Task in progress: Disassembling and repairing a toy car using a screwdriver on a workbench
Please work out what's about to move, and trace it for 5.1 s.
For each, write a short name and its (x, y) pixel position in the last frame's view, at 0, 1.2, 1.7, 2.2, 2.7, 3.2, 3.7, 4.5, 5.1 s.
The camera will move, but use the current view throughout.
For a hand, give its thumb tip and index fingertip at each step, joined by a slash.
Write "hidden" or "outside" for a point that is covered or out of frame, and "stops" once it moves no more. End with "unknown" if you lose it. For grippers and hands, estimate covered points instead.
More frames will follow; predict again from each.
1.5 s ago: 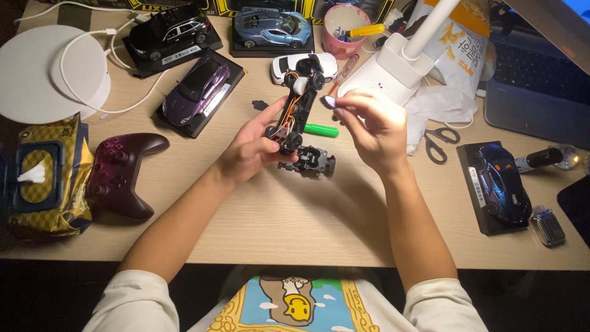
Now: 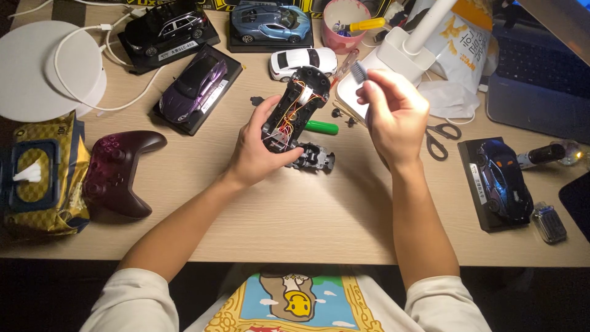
black toy car chassis with wires: (295, 110) (287, 125) (285, 124) (288, 125) (284, 122) (284, 126) (284, 124) (280, 121) (294, 131)
gray and purple toothbrush: (372, 106) (353, 122) (314, 138) (308, 140) (301, 151) (343, 122) (304, 153) (314, 140) (318, 173)
left hand: (302, 155)/(281, 97) (255, 142)/(297, 121) (255, 140)/(296, 123) (260, 138)/(300, 123) (248, 132)/(292, 124) (250, 139)/(287, 136) (249, 134)/(288, 131) (246, 135)/(284, 129) (278, 158)/(296, 122)
right hand: (368, 83)/(365, 74) (331, 109)/(336, 98) (293, 141)/(293, 139) (280, 153)/(281, 150) (275, 164)/(270, 164) (324, 112)/(327, 110) (279, 159)/(278, 159) (294, 138)/(293, 140) (296, 174)/(294, 171)

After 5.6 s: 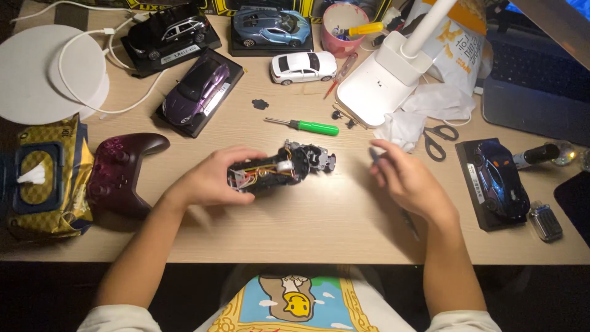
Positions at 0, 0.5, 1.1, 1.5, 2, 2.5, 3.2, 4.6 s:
black toy car chassis with wires: (267, 172) (280, 195) (288, 193) (295, 190) (278, 186) (278, 187) (292, 188) (288, 189)
gray and purple toothbrush: (392, 189) (397, 169) (378, 169) (363, 162) (363, 155) (371, 166) stops
black toy car interior seat insert: (311, 158) (311, 158) (311, 158) (311, 158) (311, 158) (311, 158) (311, 158) (299, 159)
left hand: (249, 199)/(264, 158) (256, 218)/(278, 179) (265, 219)/(286, 180) (275, 207)/(292, 173) (285, 151)/(284, 133) (279, 187)/(279, 143) (270, 180)/(268, 141) (275, 197)/(282, 122)
right hand: (382, 163)/(370, 141) (382, 156)/(379, 138) (363, 160)/(359, 149) (349, 152)/(345, 146) (349, 145)/(348, 143) (317, 182)/(315, 160) (322, 206)/(323, 179) (329, 173)/(330, 162)

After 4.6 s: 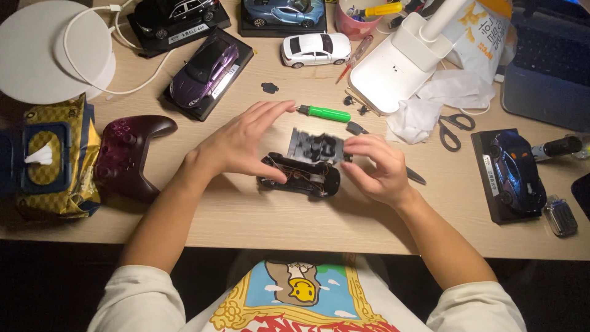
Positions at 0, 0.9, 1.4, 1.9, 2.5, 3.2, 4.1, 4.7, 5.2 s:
black toy car chassis with wires: (299, 177) (295, 178) (298, 179) (299, 178) (303, 147) (313, 157) (319, 155) stops
black toy car interior seat insert: (318, 148) (302, 174) (304, 175) (307, 174) (308, 141) (316, 143) (321, 141) stops
left hand: (285, 185)/(295, 107) (289, 204)/(304, 160) (299, 193)/(304, 162) (294, 194)/(302, 162) (306, 170)/(297, 140) (313, 153)/(310, 148) (317, 154)/(314, 144) (316, 153)/(314, 138) (310, 161)/(306, 139)
right hand: (342, 162)/(343, 151) (326, 193)/(326, 180) (327, 199)/(331, 182) (325, 193)/(329, 177) (328, 161)/(350, 120) (321, 151)/(314, 162) (321, 154)/(317, 159) (324, 157)/(315, 156) (320, 164)/(313, 159)

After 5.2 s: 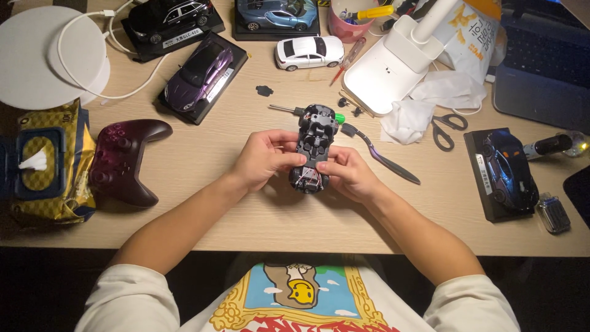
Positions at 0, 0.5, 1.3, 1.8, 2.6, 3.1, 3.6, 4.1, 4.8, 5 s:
black toy car chassis with wires: (313, 153) (318, 162) (320, 181) (319, 182) (320, 191) (322, 187) (318, 178) (314, 164) (318, 158) (318, 157)
black toy car interior seat insert: (316, 138) (320, 151) (316, 169) (315, 170) (314, 180) (317, 176) (315, 165) (315, 150) (320, 146) (321, 144)
left hand: (305, 160)/(301, 139) (310, 147)/(308, 146) (309, 157)/(303, 162) (313, 158)/(306, 164) (302, 155)/(300, 158) (303, 137)/(307, 155) (299, 132)/(303, 143) (311, 155)/(306, 136) (281, 252)/(279, 254) (278, 251)/(275, 253)
right hand: (315, 163)/(308, 157) (333, 131)/(320, 158) (318, 152)/(312, 170) (316, 150)/(311, 170) (311, 162)/(308, 180) (314, 156)/(308, 177) (320, 154)/(313, 165) (314, 154)/(310, 152) (317, 156)/(318, 150) (314, 152)/(316, 147)

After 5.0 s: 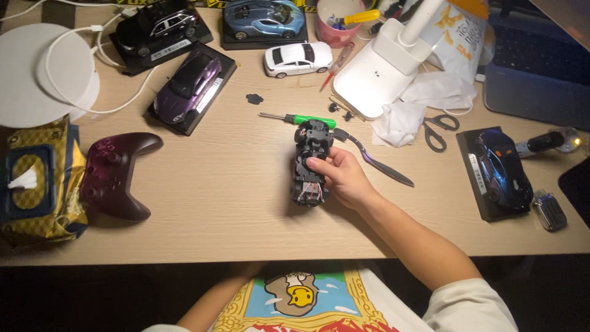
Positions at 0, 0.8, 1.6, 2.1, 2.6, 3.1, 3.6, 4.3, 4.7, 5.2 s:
black toy car chassis with wires: (312, 165) (314, 164) (312, 163) (314, 166) (310, 154) (286, 159) (287, 158) (286, 160) (286, 161) (289, 167)
black toy car interior seat insert: (313, 152) (316, 150) (314, 149) (315, 154) (320, 147) (297, 157) (298, 156) (296, 159) (296, 160) (302, 163)
purple toy car body shell: (187, 88) (187, 88) (187, 88) (187, 88) (187, 88) (187, 88) (187, 88) (198, 90) (202, 81) (282, 136)
left hand: (277, 259)/(275, 261) (266, 282)/(262, 283) (279, 297)/(269, 299) (262, 271)/(266, 267) (303, 188)/(292, 143) (265, 182)/(273, 144) (267, 177)/(275, 143) (226, 106)/(200, 82) (215, 98)/(184, 69) (291, 159)/(287, 122)
right hand: (307, 160)/(309, 155) (309, 157)/(309, 153) (309, 156)/(309, 153) (310, 161)/(309, 158) (308, 163)/(308, 145) (313, 171)/(330, 126) (310, 178)/(314, 138) (305, 187)/(313, 134) (300, 185)/(314, 134) (305, 183)/(319, 125)

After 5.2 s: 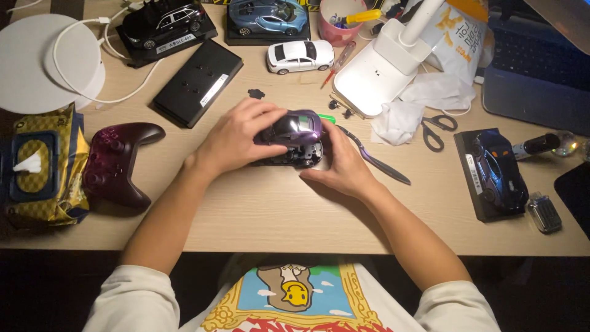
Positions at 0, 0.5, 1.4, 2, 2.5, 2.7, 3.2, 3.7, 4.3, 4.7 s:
black toy car chassis with wires: (287, 158) (291, 162) (283, 157) (281, 156) (283, 158) (297, 163) hidden hidden (299, 166) (297, 153)
purple toy car body shell: (281, 129) (286, 147) (275, 125) (273, 125) (274, 130) (283, 142) (286, 150) (289, 150) (290, 152) (298, 140)
left hand: (288, 150)/(286, 114) (291, 168)/(292, 133) (281, 147)/(278, 109) (277, 146)/(274, 108) (280, 151)/(277, 113) (286, 163)/(287, 126) (288, 170)/(293, 135) (281, 174)/(294, 131) (287, 178)/(296, 138) (282, 182)/(295, 117)
right hand: (302, 175)/(317, 118) (304, 177)/(319, 117) (306, 167)/(309, 131) (327, 142)/(317, 123) (306, 174)/(313, 121) (302, 175)/(321, 117) (307, 177)/(322, 117) (305, 175)/(306, 128) (307, 167)/(303, 142) (321, 150)/(325, 128)

